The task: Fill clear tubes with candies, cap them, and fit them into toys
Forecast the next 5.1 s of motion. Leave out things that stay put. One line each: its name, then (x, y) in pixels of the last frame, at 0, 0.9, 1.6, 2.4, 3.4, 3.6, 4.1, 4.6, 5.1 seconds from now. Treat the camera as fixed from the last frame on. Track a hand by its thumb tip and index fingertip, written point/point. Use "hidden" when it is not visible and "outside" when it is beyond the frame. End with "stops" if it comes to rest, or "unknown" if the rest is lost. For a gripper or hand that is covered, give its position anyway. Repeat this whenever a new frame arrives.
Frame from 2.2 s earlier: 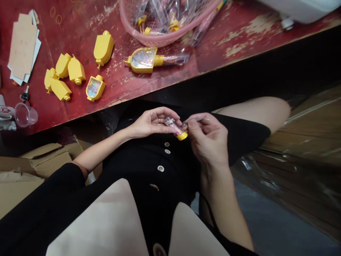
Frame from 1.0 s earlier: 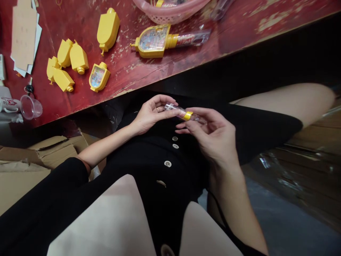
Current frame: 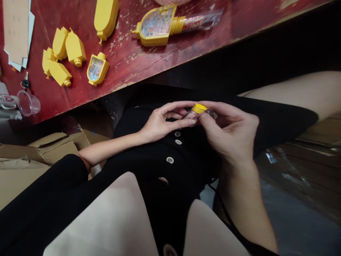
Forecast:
clear candy tube with yellow cap: (195, 112) (193, 115) (189, 115) (188, 112) (189, 114) (189, 115) (191, 119) (190, 115) (189, 118)
clear plastic wrapper: (200, 114) (199, 117) (195, 117) (194, 114) (194, 116) (192, 116) (193, 120) (193, 118) (190, 120)
left hand: (197, 123)/(198, 106) (192, 127)/(193, 111) (189, 126)/(190, 111) (188, 122)/(189, 108) (188, 125)/(189, 110) (188, 126)/(189, 111) (189, 130)/(192, 114) (189, 119)/(189, 114) (189, 124)/(190, 119)
right hand: (199, 113)/(195, 103) (196, 116)/(193, 107) (189, 120)/(190, 108) (183, 117)/(190, 104) (183, 119)/(190, 108) (190, 114)/(190, 108) (195, 116)/(192, 110) (189, 117)/(189, 107) (189, 121)/(187, 110)

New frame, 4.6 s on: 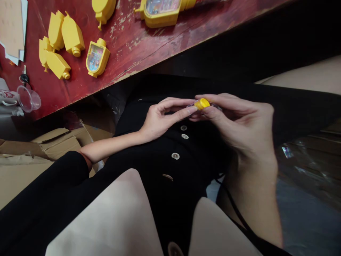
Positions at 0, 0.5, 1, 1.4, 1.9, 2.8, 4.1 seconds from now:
clear plastic wrapper: (202, 109) (198, 112) (196, 114) (196, 110) (192, 103) (189, 102) (180, 104)
left hand: (198, 111)/(197, 105) (198, 116)/(198, 110) (199, 114)/(200, 112) (198, 105)/(197, 110) (190, 98)/(189, 103) (182, 94)/(182, 97) (190, 102)/(180, 90)
right hand: (197, 108)/(198, 97) (197, 113)/(195, 100) (198, 115)/(194, 102) (193, 113)/(197, 99) (198, 108)/(198, 93) (200, 113)/(212, 92) (196, 113)/(217, 90)

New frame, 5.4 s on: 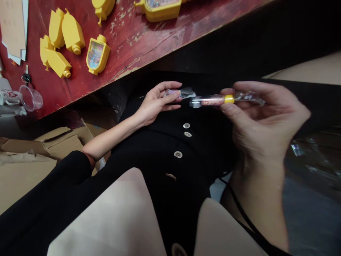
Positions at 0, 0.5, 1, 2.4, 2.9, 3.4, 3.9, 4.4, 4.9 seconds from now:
clear candy tube with yellow cap: (212, 101) (224, 95) (223, 95) (222, 91) (223, 89) (222, 87) (222, 86) (226, 85) (225, 85)
clear plastic wrapper: (185, 94) (196, 96) (195, 97) (197, 95) (201, 97) (198, 94) (203, 96) (207, 98) (207, 99)
left hand: (181, 91)/(182, 87) (191, 88)/(198, 87) (198, 96)/(195, 99) (201, 98)/(201, 92) (209, 92)/(205, 96) (205, 90)/(201, 95) (205, 94)/(199, 99) (206, 99)/(200, 104) (209, 103)/(201, 107)
right hand: (215, 110)/(240, 83) (249, 88)/(241, 87) (251, 88)/(237, 96) (249, 88)/(245, 91) (239, 91)/(246, 91) (227, 94)/(240, 84) (242, 90)/(237, 86) (246, 88)/(240, 87) (249, 86)/(237, 87)

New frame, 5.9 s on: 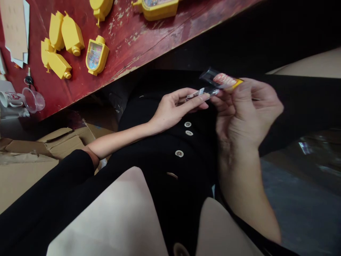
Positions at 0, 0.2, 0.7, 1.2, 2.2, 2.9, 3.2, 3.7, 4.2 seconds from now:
clear candy tube with yellow cap: (222, 80) (241, 73) (223, 83) (211, 89) (211, 92) (211, 91) (212, 92) (211, 85) (222, 73)
clear plastic wrapper: (206, 92) (207, 95) (176, 102) (177, 95) (178, 100) (177, 100) (178, 100) (176, 112) hidden
left hand: (210, 96)/(207, 100) (209, 98)/(208, 101) (185, 87)/(196, 86) (200, 86)/(197, 90) (200, 96)/(198, 97) (201, 96)/(196, 98) (201, 96)/(197, 98) (194, 91)/(195, 95) (199, 84)/(205, 85)
right hand: (243, 83)/(240, 82) (259, 79)/(255, 79) (231, 92)/(242, 80) (225, 93)/(228, 83) (208, 98)/(220, 85) (206, 100)/(218, 88) (207, 99)/(220, 88) (211, 98)/(219, 87) (200, 95)/(201, 92)

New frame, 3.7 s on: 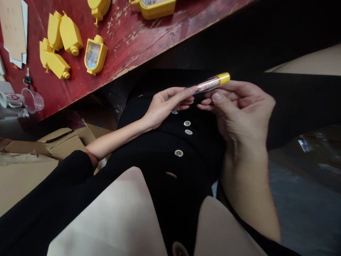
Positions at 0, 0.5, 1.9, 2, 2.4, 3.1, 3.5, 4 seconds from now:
clear candy tube with yellow cap: (209, 84) (221, 71) (215, 77) (214, 75) (207, 70) (211, 79) (210, 80) (199, 80)
clear plastic wrapper: (175, 111) hidden (206, 96) (209, 97) (197, 95) (204, 103) (206, 100) (217, 93)
left hand: (192, 90)/(193, 94) (198, 83)/(203, 84) (191, 87)/(200, 88) (190, 87)/(201, 87) (186, 81)/(198, 78) (194, 87)/(196, 88) (192, 89)/(196, 89) (187, 86)/(185, 89)
right hand: (210, 96)/(217, 85) (199, 94)/(200, 91) (201, 95)/(210, 92) (198, 96)/(208, 92) (202, 95)/(206, 90) (200, 95)/(207, 90) (205, 95)/(213, 91) (215, 92)/(222, 88)

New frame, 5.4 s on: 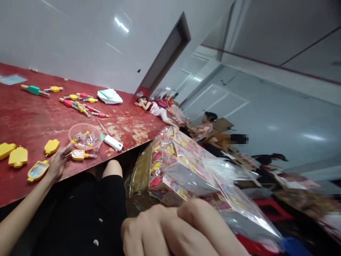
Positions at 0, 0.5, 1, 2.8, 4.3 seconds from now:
left hand: (66, 149)/(67, 148) (65, 148)/(65, 148) (61, 150)/(63, 150) (90, 153)/(87, 153) (84, 148)/(86, 148)

